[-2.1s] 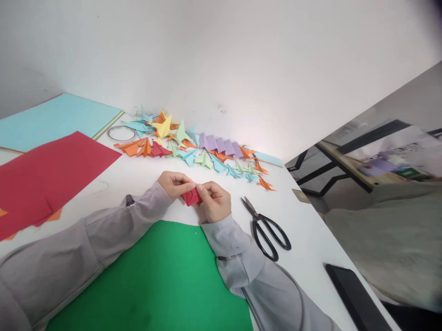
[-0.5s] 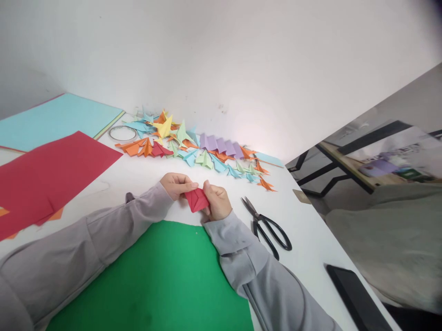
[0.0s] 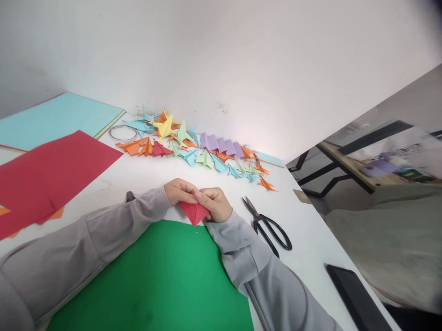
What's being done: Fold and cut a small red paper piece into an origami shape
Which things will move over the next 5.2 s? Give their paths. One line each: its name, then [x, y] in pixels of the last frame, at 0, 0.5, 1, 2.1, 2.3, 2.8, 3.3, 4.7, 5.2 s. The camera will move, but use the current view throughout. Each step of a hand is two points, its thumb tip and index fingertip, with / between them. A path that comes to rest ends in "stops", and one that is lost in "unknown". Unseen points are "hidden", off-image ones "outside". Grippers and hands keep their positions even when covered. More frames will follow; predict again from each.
small folded red paper: [195, 212] [196, 212] [196, 211] [197, 192] [194, 190] [194, 190] [197, 190] [194, 180] [190, 181]
left hand: [200, 202]/[198, 203] [204, 200]/[190, 204] [204, 199]/[191, 202] [199, 183]/[195, 181] [198, 176]/[194, 181] [197, 175]/[192, 182] [200, 180]/[194, 179] [196, 180]/[197, 174] [190, 182]/[195, 171]
right hand: [195, 191]/[203, 211] [197, 193]/[211, 207] [198, 191]/[208, 207] [198, 190]/[198, 194] [196, 191]/[197, 194] [195, 192]/[199, 197] [197, 189]/[200, 194] [200, 181]/[199, 171] [193, 190]/[191, 182]

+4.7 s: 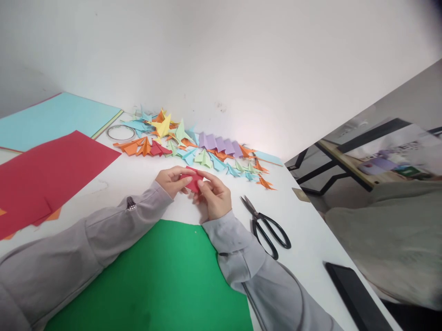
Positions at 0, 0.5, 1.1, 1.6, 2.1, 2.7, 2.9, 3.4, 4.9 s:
small folded red paper: [193, 180] [189, 181] [189, 185] [196, 175] [197, 176] [197, 174] [198, 173] [199, 177] [199, 178]
left hand: [194, 179]/[195, 174] [188, 181]/[193, 171] [190, 178]/[191, 164] [191, 179]/[191, 174] [191, 181]/[192, 176] [195, 182]/[193, 177] [196, 183]/[194, 180] [196, 175]/[189, 179] [201, 189]/[195, 184]
right hand: [199, 181]/[198, 171] [192, 190]/[189, 182] [190, 191]/[188, 181] [195, 185]/[195, 176] [195, 186]/[194, 178] [195, 184]/[197, 178] [199, 180]/[200, 180] [201, 179]/[206, 182] [201, 180]/[207, 183]

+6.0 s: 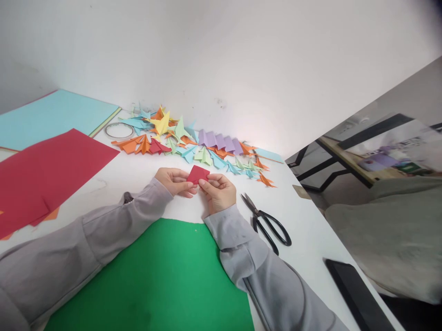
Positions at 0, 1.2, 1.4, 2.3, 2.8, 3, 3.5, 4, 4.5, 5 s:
left hand: [200, 184]/[194, 179] [201, 186]/[196, 188] [200, 186]/[197, 189] [199, 190]/[201, 188] [197, 194]/[203, 186] [199, 193]/[201, 187] [199, 192]/[195, 190] [203, 190]/[197, 193] [203, 192]/[197, 195] [203, 193]/[198, 196]
right hand: [200, 181]/[208, 178] [200, 179]/[207, 178] [200, 179]/[207, 179] [201, 180]/[208, 178] [202, 179]/[209, 177] [201, 180]/[208, 178] [200, 180]/[208, 178] [197, 183]/[204, 178] [193, 183]/[195, 194] [202, 176]/[199, 199]

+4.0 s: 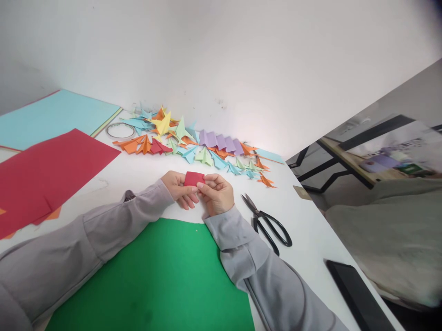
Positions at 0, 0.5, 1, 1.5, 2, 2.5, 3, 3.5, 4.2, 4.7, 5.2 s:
small folded red paper: [194, 179] [195, 180] [194, 181] [194, 181] [193, 179] [197, 180] [201, 183] [202, 182] [202, 178] [208, 177] [200, 182]
left hand: [203, 191]/[198, 193] [204, 192]/[198, 195] [204, 193]/[199, 196] [203, 193]/[197, 196] [202, 191]/[196, 195] [206, 193]/[197, 196] [207, 196]/[195, 198] [206, 193]/[191, 198] [206, 184]/[193, 195] [203, 180]/[188, 190] [208, 192]/[201, 197]
right hand: [198, 183]/[205, 178] [194, 183]/[196, 194] [202, 176]/[200, 199] [198, 180]/[198, 197] [200, 178]/[196, 197] [198, 180]/[201, 198] [196, 183]/[200, 204] [199, 182]/[208, 204] [206, 175]/[215, 202] [212, 172]/[221, 197] [201, 178]/[207, 205]

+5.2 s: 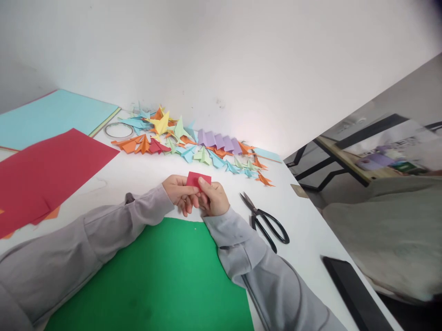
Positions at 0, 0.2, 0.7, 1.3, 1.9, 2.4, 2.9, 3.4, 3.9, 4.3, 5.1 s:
small folded red paper: [198, 181] [199, 181] [202, 180] [200, 177] [194, 176] [195, 177] [191, 181] [194, 183] [194, 184] [195, 185] [188, 186]
left hand: [206, 191]/[200, 196] [205, 192]/[195, 195] [206, 189]/[190, 197] [204, 180]/[185, 192] [194, 175]/[186, 178] [193, 171]/[188, 173] [193, 172]/[189, 172] [189, 175]/[187, 172] [189, 177]/[188, 173] [186, 178]/[189, 175] [195, 171]/[190, 181]
right hand: [199, 177]/[206, 204] [195, 180]/[201, 204] [196, 182]/[206, 200] [204, 173]/[204, 202] [196, 180]/[198, 189] [194, 181]/[203, 175] [197, 182]/[194, 171] [196, 181]/[195, 173] [194, 183]/[192, 174] [199, 183]/[195, 178] [197, 183]/[191, 176]

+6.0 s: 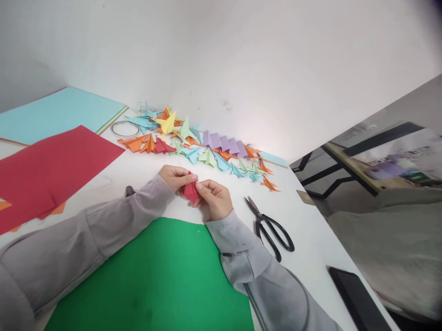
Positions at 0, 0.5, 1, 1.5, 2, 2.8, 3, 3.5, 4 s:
small folded red paper: [191, 191] [191, 191] [190, 191] [190, 191] [189, 192] [188, 193] [188, 191] [188, 193] [203, 192]
left hand: [201, 178]/[195, 181] [200, 178]/[196, 181] [199, 178]/[195, 182] [198, 177]/[196, 181] [202, 177]/[195, 183] [199, 173]/[193, 186] [195, 165]/[193, 183] [202, 179]/[192, 185] [201, 186]/[196, 188]
right hand: [195, 183]/[194, 189] [194, 185]/[194, 192] [193, 186]/[195, 191] [192, 187]/[195, 192] [192, 188]/[195, 193] [190, 189]/[193, 194] [190, 189]/[193, 194] [191, 189]/[193, 193] [205, 177]/[205, 187]

